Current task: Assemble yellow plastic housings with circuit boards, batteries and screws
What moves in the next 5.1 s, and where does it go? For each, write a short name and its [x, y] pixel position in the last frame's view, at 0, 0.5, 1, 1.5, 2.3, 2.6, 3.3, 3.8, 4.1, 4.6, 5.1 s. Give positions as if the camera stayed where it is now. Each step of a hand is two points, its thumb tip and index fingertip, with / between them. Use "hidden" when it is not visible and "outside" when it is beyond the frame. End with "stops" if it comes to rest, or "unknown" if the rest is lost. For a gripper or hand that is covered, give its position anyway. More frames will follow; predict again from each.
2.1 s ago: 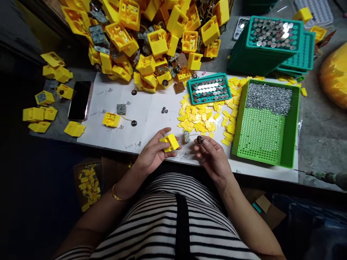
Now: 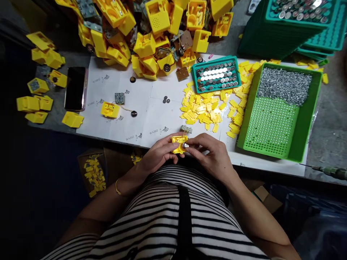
yellow plastic housing: [179, 144] [180, 144] [180, 144] [175, 143] [173, 141] [175, 140] [179, 146] [177, 149] [179, 151] stops
grey circuit board: [186, 129] [189, 131] [189, 133] [188, 133] [190, 138] [180, 149] [179, 156] [177, 161] [179, 160] [180, 154] [183, 153]
small round black speaker: [185, 145] [183, 147] [182, 148] [179, 146] [179, 144] [179, 143] [182, 148] [180, 153] [182, 155] hidden hidden
left hand: [180, 143]/[186, 134] [178, 143]/[183, 132] [178, 145]/[183, 134] [184, 149]/[179, 134] [180, 140]/[177, 134] [175, 143]/[178, 130] [178, 149]/[181, 134] [177, 156]/[183, 140] [179, 157]/[184, 141] [179, 155]/[186, 141] [183, 159]/[185, 139]
right hand: [186, 148]/[185, 143] [184, 149]/[182, 147] [183, 149]/[182, 147] [188, 151]/[178, 146] [191, 139]/[188, 136] [186, 150]/[180, 144] [191, 159]/[180, 153] [187, 165]/[176, 157] [188, 161]/[182, 157] [188, 155]/[183, 148] [188, 154]/[186, 147]

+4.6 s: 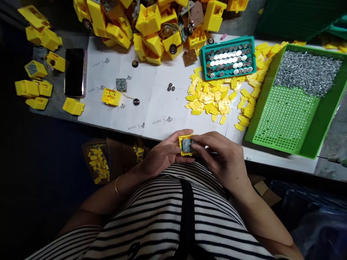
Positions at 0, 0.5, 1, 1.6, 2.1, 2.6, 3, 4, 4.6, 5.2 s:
grey circuit board: [187, 145] [189, 144] [191, 148] [194, 146] [197, 145] [191, 150] [191, 148] [188, 147] stops
left hand: [185, 147]/[192, 132] [189, 151]/[191, 131] [190, 156]/[194, 135] [191, 157]/[194, 134] [189, 149]/[192, 132] [188, 146]/[190, 131] [192, 161]/[193, 131] [190, 145]/[195, 137] stops
right hand: [195, 147]/[189, 139] [195, 146]/[193, 138] [197, 148]/[193, 142] [199, 148]/[198, 141] [202, 147]/[204, 140] [196, 152]/[193, 145] [196, 150]/[193, 142] stops

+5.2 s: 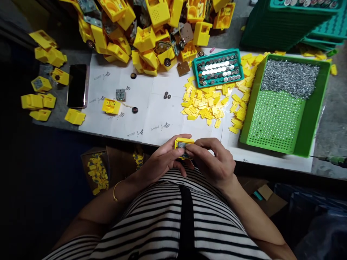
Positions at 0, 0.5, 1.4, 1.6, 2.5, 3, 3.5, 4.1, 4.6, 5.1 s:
yellow plastic housing: [183, 147] [183, 148] [185, 144] [188, 144] [196, 139] [193, 140] [193, 142] [190, 136] [193, 141] [192, 141]
grey circuit board: [183, 149] [182, 149] [186, 144] [188, 144] [196, 140] [193, 140] [193, 142] [190, 137] [194, 143] [198, 141]
left hand: [185, 148]/[191, 138] [185, 147]/[191, 139] [187, 143]/[190, 135] [189, 142]/[193, 135] [195, 138]/[201, 130] [190, 131]/[197, 130] [193, 146]/[195, 130] [187, 137]/[188, 123] [192, 143]/[194, 129] [190, 139]/[193, 128]
right hand: [191, 150]/[187, 146] [188, 148]/[184, 144] [188, 150]/[188, 138] [191, 150]/[190, 138] [198, 146]/[198, 127] [198, 148]/[197, 134] [198, 148]/[198, 135] [196, 145]/[195, 137] [201, 142]/[202, 140] [202, 142]/[202, 134]

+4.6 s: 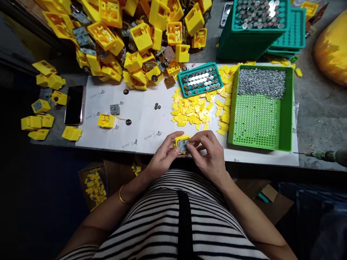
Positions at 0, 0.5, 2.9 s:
yellow plastic housing: [182, 144] [181, 144] [203, 146]
grey circuit board: [183, 146] [186, 143] [203, 147]
electric screwdriver: [332, 156] [332, 156] outside
left hand: [180, 146]/[182, 133] [178, 143]/[182, 132] [206, 144]/[207, 140]
right hand: [189, 145]/[189, 142] [189, 145]/[189, 137] outside

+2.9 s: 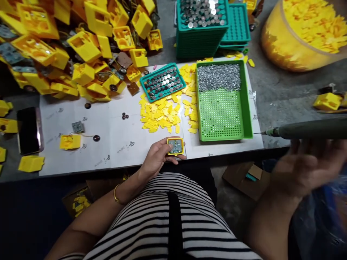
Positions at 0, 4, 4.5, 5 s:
yellow plastic housing: [175, 146] [202, 154] [188, 150] [150, 153]
grey circuit board: [175, 147] [202, 155] [188, 153] hidden
electric screwdriver: [309, 130] hidden [313, 156] [274, 127]
left hand: [175, 143]/[179, 139] [206, 153]/[207, 154] [182, 140]/[196, 145] [146, 155]/[149, 137]

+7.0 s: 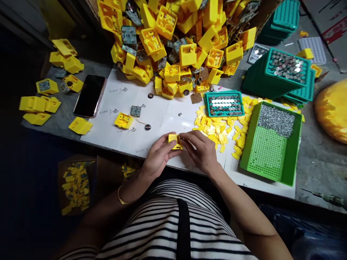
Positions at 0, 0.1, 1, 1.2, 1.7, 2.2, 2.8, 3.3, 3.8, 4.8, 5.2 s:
yellow plastic housing: [175, 142] [178, 143] [180, 146] [179, 145] [171, 142] [174, 143] [178, 147] [181, 151] [190, 153] [202, 160] [203, 162]
pair of button batteries: [179, 138] [181, 140] [185, 145] [182, 143] [175, 139] [177, 140] hidden hidden [192, 149] [199, 155] hidden
single button battery: [180, 114] [180, 114] [180, 114] [180, 114] [181, 116] [185, 135] [182, 146] [187, 149] [193, 152] [203, 156] hidden
small yellow battery cover: hidden hidden hidden hidden hidden hidden hidden hidden hidden [215, 170] [222, 179]
left hand: [176, 139]/[175, 133] [179, 140]/[178, 134] [182, 146]/[181, 137] [180, 144]/[179, 137] [171, 140]/[174, 135] [175, 141]/[177, 136] [179, 146]/[180, 139] [184, 150]/[186, 142] [191, 152]/[190, 143] [202, 158]/[203, 154] [201, 156]/[207, 156]
right hand: [182, 140]/[178, 135] [184, 142]/[179, 137] [187, 146]/[184, 144] [186, 128]/[183, 126] [185, 117]/[181, 117] [187, 135]/[184, 132] [184, 147]/[180, 146] [185, 149]/[184, 139] [193, 158]/[193, 149] [217, 181]/[213, 173] [225, 181]/[221, 178]

